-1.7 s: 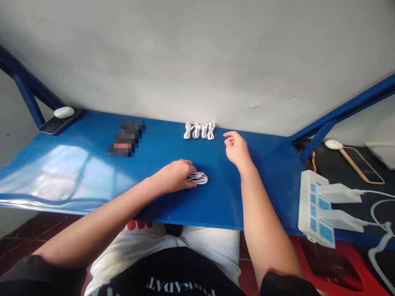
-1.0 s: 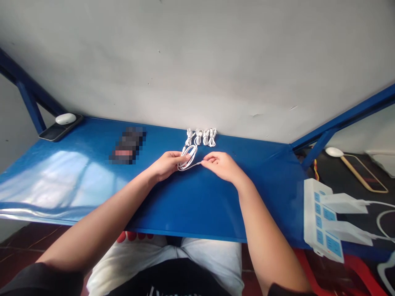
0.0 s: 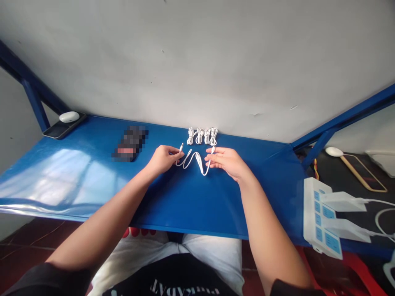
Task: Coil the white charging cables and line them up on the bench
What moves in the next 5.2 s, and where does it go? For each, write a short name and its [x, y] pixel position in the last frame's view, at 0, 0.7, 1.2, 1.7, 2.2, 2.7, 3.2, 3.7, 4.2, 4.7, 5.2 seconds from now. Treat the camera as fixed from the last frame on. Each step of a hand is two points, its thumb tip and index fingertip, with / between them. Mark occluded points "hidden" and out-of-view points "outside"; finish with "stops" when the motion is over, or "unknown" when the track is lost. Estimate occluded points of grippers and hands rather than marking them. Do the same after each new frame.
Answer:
white charging cable: [196, 160] [195, 170] [179, 180] [185, 188] [188, 192] [192, 179] [192, 178] [191, 166] [198, 178] [196, 170] [193, 166]
right hand: [205, 155]/[206, 151] [291, 171]/[297, 173] [323, 173]/[328, 177] [320, 170]/[327, 174] [274, 188]/[278, 191] [233, 187]/[234, 188] [222, 180]/[219, 178] [178, 181]/[176, 184] [197, 143]/[195, 143] [190, 156]/[189, 158] [195, 160]/[191, 160]

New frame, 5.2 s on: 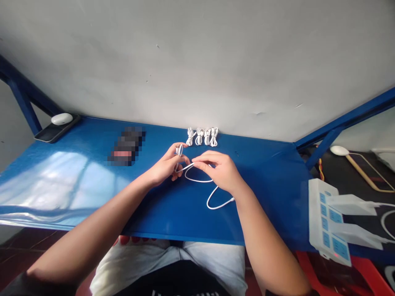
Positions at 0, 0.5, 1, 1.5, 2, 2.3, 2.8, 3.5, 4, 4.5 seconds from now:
white charging cable: [193, 170] [191, 162] [184, 162] [182, 172] [190, 170] [185, 169] [186, 172] [184, 165] [186, 169] [188, 169]
left hand: [188, 158]/[188, 147] [186, 146]/[188, 152] [170, 136]/[169, 143] [189, 158]/[184, 151] [195, 164]/[186, 153] [187, 150]/[185, 152] [191, 157]/[190, 166] [198, 166]/[188, 163] [198, 166]/[186, 158] [197, 170]/[191, 166]
right hand: [195, 164]/[191, 164] [191, 158]/[197, 155] [180, 171]/[190, 159] [186, 177]/[185, 167] [194, 159]/[191, 157] [189, 166]/[192, 159] [189, 160]/[200, 170] [195, 156]/[197, 158] [202, 155]/[204, 155] [201, 154]/[204, 161]

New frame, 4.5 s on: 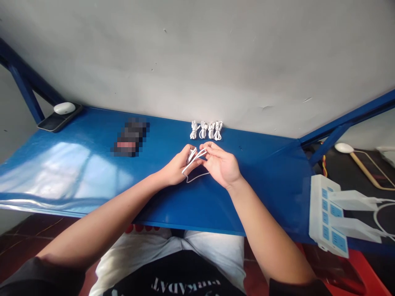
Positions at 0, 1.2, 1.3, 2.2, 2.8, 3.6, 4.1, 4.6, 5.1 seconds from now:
white charging cable: [193, 160] [188, 159] [188, 154] [176, 149] [178, 147] [187, 159] [188, 153] [185, 156] [183, 151]
left hand: [202, 162]/[195, 158] [197, 145]/[194, 157] [196, 143]/[193, 152] [191, 149]/[179, 142] [199, 152]/[185, 139] [199, 151]/[193, 155] [202, 156]/[193, 165] [204, 161]/[200, 157] [198, 148]/[189, 162]
right hand: [207, 145]/[209, 152] [200, 148]/[195, 142] [196, 153]/[192, 138] [188, 153]/[193, 161] [183, 161]/[190, 172] [190, 160]/[194, 158] [201, 150]/[200, 146] [199, 150]/[196, 149] [199, 149]/[198, 151]

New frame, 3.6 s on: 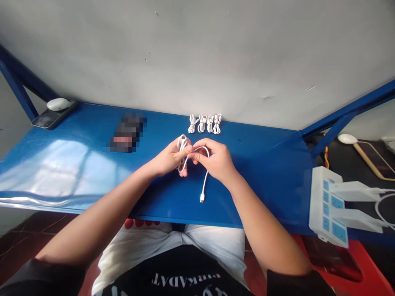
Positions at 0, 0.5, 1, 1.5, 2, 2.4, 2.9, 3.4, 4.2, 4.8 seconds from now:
white charging cable: [184, 153] [185, 147] [182, 150] [180, 145] [166, 138] [184, 153] [189, 150] [190, 149] [193, 152] [192, 154]
left hand: [196, 144]/[191, 149] [199, 149]/[191, 159] [202, 155]/[198, 151] [195, 141]/[187, 157] [178, 124]/[174, 142] [200, 155]/[191, 157] [201, 160]/[195, 160] [198, 158]/[198, 159] [204, 164]/[203, 161] [196, 161]/[194, 162]
right hand: [188, 154]/[192, 152] [198, 143]/[198, 139] [196, 144]/[193, 143] [196, 143]/[196, 145] [192, 160]/[192, 165] [193, 153]/[196, 154] [187, 154]/[194, 137] [183, 154]/[187, 144] [183, 158]/[188, 149] [183, 157]/[183, 150]

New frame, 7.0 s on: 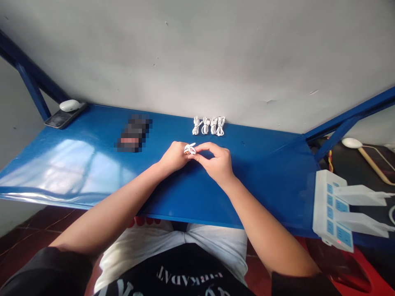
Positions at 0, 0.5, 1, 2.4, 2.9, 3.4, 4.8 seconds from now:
white charging cable: [189, 150] [190, 149] [193, 148] [197, 152] [199, 151] [205, 150] [210, 151]
left hand: [195, 155]/[183, 157] [197, 154]/[186, 158] [199, 156]/[198, 159] [212, 155]/[203, 165] [210, 163]/[200, 169] [211, 158]/[208, 161] [211, 157]/[205, 160]
right hand: [190, 154]/[193, 153] [192, 153]/[194, 152] [197, 151]/[193, 142] [208, 140]/[206, 142] [197, 146]/[191, 147] [208, 137]/[209, 138] [216, 135]/[217, 137]

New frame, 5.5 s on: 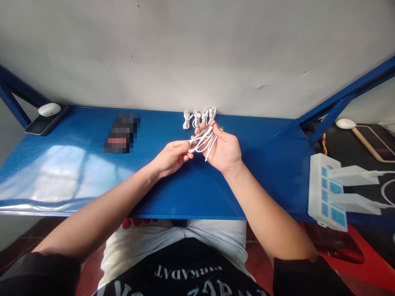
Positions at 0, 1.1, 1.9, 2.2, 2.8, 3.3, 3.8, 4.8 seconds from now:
white charging cable: [203, 142] [198, 149] [191, 149] [191, 149] [192, 148] [189, 148] [191, 150] [186, 139]
left hand: [192, 141]/[194, 148] [203, 154]/[203, 157] [208, 151]/[197, 154] [209, 169]/[201, 154] [207, 154]/[194, 163] [205, 158]/[194, 160] [203, 158]/[185, 167] [191, 139]/[187, 154]
right hand: [212, 123]/[211, 124] [202, 129]/[196, 128] [199, 130]/[182, 127] [200, 133]/[183, 125] [196, 137]/[186, 124] [188, 147]/[186, 141] [194, 145]/[188, 140] [199, 131]/[197, 125]

